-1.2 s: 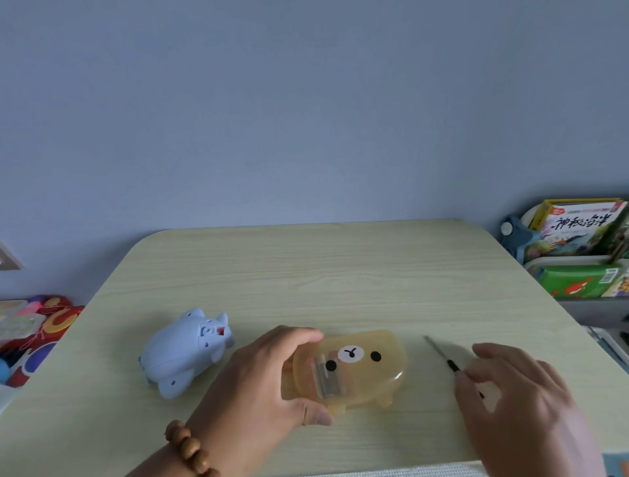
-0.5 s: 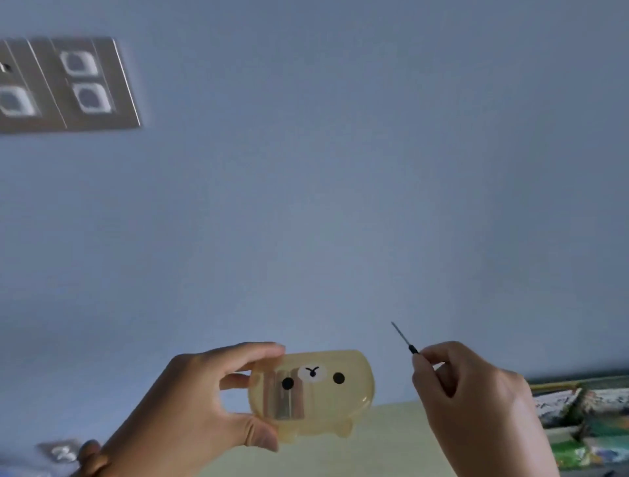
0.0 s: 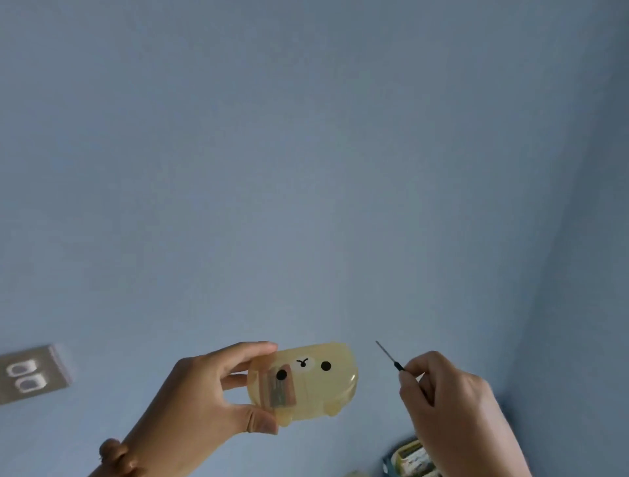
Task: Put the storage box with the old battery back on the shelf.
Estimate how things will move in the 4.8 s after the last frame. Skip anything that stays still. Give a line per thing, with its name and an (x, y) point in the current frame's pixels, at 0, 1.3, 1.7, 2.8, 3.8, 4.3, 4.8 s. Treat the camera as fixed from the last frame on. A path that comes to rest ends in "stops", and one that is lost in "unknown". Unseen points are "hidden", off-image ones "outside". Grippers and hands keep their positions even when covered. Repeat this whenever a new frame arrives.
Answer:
yellow bear-shaped storage box: (303, 382) hidden hidden outside outside outside outside
small black-handled screwdriver: (398, 366) hidden hidden hidden outside outside outside

